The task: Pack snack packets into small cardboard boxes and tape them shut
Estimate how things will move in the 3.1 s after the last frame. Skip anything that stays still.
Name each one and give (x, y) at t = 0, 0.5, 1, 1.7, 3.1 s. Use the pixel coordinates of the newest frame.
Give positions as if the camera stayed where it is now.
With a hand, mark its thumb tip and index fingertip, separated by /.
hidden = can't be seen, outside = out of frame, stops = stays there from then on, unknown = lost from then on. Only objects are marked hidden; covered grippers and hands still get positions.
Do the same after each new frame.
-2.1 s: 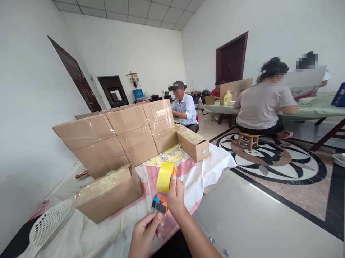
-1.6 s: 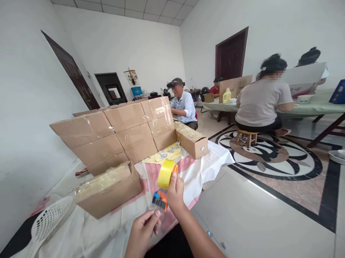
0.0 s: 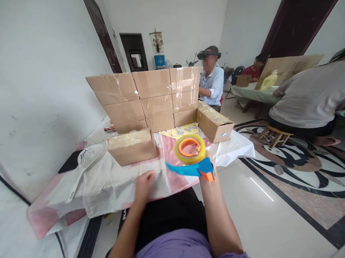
tape dispenser with yellow roll: (190, 156) (182, 142) stops
strip of clear tape: (160, 171) (149, 161) (142, 148) (132, 134) (149, 132)
left hand: (159, 177)/(160, 184) (143, 161)/(144, 158) (135, 158)/(137, 154) (128, 153)/(126, 145) (140, 153)/(142, 144)
right hand: (205, 143)/(197, 152) (182, 133)/(181, 137) (148, 142)/(148, 139) (131, 123)/(135, 125) (160, 122)/(160, 120)

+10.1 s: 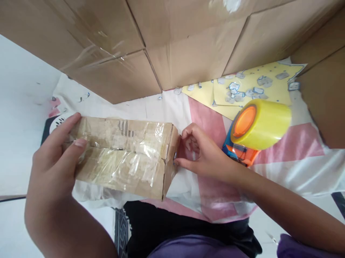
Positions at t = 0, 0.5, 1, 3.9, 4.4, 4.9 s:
right hand: (177, 161)/(182, 144) (189, 157)/(179, 142) (183, 168)/(182, 171) (206, 168)/(202, 170) (173, 189)/(161, 171) (184, 187)/(181, 168)

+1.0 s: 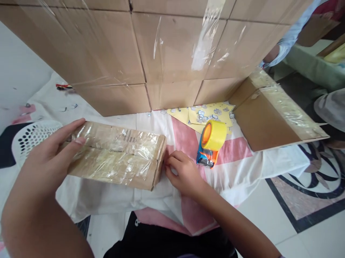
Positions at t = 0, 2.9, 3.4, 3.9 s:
right hand: (168, 168)/(167, 171) (185, 159)/(182, 159) (160, 184)/(151, 168) (169, 183)/(168, 163)

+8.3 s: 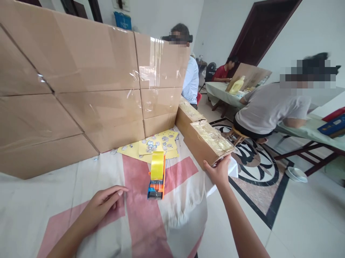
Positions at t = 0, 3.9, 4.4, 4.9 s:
small taped cardboard box: (208, 143) (195, 138) stops
small cardboard box with flaps: hidden (31, 216) (5, 236) (11, 230)
snack packet: hidden hidden outside (31, 212)
right hand: (204, 161)/(224, 151) (79, 222)/(100, 167) (69, 233)/(92, 170) (68, 233)/(90, 169)

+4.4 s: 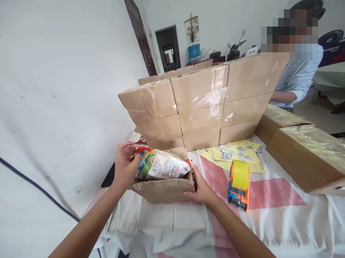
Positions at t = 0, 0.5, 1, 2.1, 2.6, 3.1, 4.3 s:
small cardboard box with flaps: (163, 181) (165, 179) (163, 180) (164, 181) (168, 177) (163, 179) (173, 180)
snack packet: (161, 165) (169, 174) (168, 176) (167, 176) (167, 176) (167, 176) hidden
left hand: (143, 151)/(138, 145) (149, 172)/(151, 174) (157, 173)/(162, 170) (137, 169)/(142, 166) (144, 178)/(147, 178) (130, 171)/(131, 167) (191, 195)/(181, 171)
right hand: (184, 195)/(189, 161) (182, 195)/(190, 160) (183, 194)/(189, 161) (185, 194)/(191, 160) (185, 172)/(188, 154) (182, 194)/(177, 186) (194, 182)/(185, 173)

